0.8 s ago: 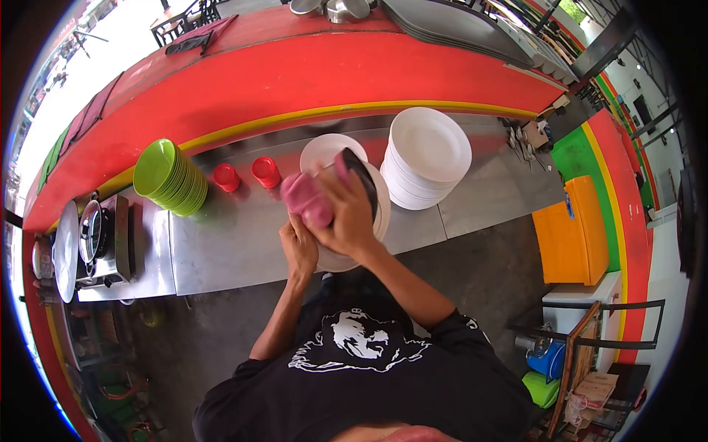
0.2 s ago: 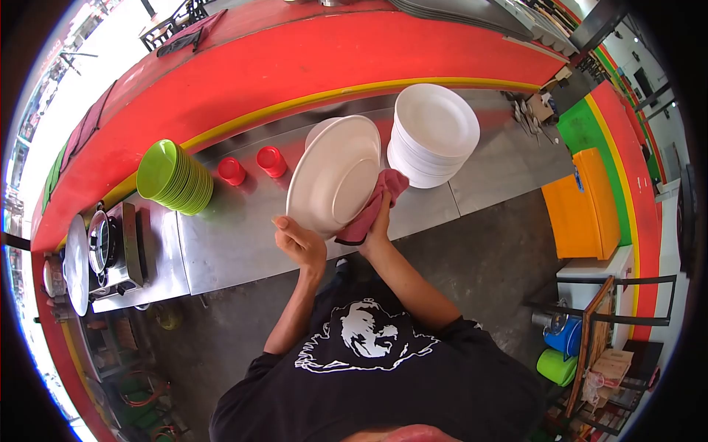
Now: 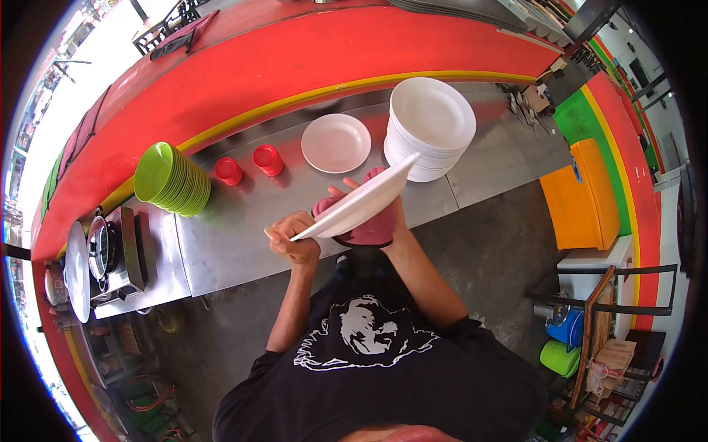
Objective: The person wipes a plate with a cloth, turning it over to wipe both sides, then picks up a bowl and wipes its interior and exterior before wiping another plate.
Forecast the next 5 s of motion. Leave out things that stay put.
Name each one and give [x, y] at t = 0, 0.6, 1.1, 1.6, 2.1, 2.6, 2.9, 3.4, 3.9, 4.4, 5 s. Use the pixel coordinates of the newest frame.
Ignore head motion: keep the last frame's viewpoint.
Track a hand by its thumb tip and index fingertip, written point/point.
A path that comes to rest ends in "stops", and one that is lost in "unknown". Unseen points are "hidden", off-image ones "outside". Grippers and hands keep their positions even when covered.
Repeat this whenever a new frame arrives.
white plate: [358, 201] [362, 214] [410, 160] [436, 131] [434, 115] stops
pink and black cloth: [365, 219] [445, 195] [474, 197] [492, 165] [489, 137] [498, 147] [460, 166] [370, 154] [369, 155] [370, 197] [307, 176]
white plate: [335, 144] [335, 144] [335, 144] [335, 144] [335, 144] [335, 144] [335, 144] [335, 141] [331, 144] [320, 189] [317, 162]
left hand: [269, 233]/[305, 233] [306, 201]/[306, 170] [366, 146]/[361, 123] [404, 114]/[399, 94] [406, 109]/[396, 93] [401, 117]/[385, 109] [355, 139]/[343, 134] [321, 155]/[299, 145] [314, 154]/[296, 141] [285, 188]/[293, 186] [278, 157]/[293, 160]
right hand: [387, 178]/[353, 174] [415, 199]/[423, 186] [452, 191]/[462, 184] [473, 159]/[480, 157] [473, 131]/[479, 127] [483, 136]/[489, 133] [438, 173]/[438, 159] [354, 154]/[361, 157] [355, 157]/[366, 156] [356, 200]/[368, 193] [290, 206]/[300, 173]

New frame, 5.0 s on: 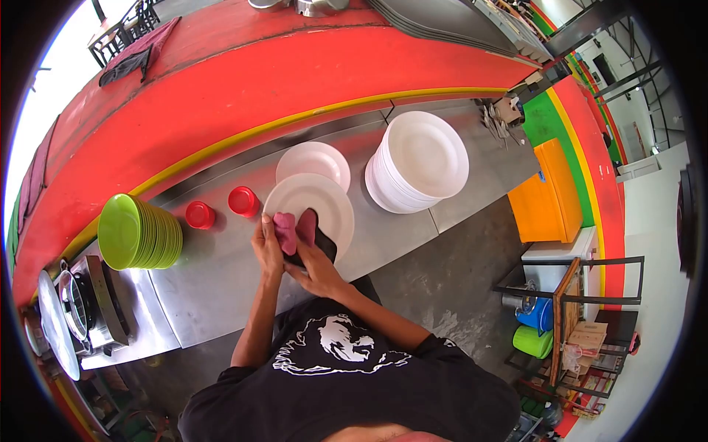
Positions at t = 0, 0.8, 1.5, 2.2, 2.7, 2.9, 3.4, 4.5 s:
pink and black cloth: [301, 234] [309, 240] [333, 223] [328, 207] [346, 219] [351, 211] [368, 223] [344, 268]
white plate: [309, 217] [309, 217] [331, 236] [306, 243] [324, 231] [326, 205] [358, 248] [328, 258]
left hand: [265, 214]/[280, 213] [261, 212]/[276, 210] [292, 218]/[299, 217] [258, 225]/[264, 224] [280, 224]/[284, 225] [279, 244]/[281, 228] [317, 255]/[305, 244] [309, 306]/[294, 294]
right hand: [287, 270]/[292, 231] [289, 267]/[297, 228] [302, 248]/[309, 214] [331, 219]/[321, 165] [347, 217]/[346, 190] [353, 216]/[360, 199] [378, 225]/[368, 196] [355, 289]/[346, 251]

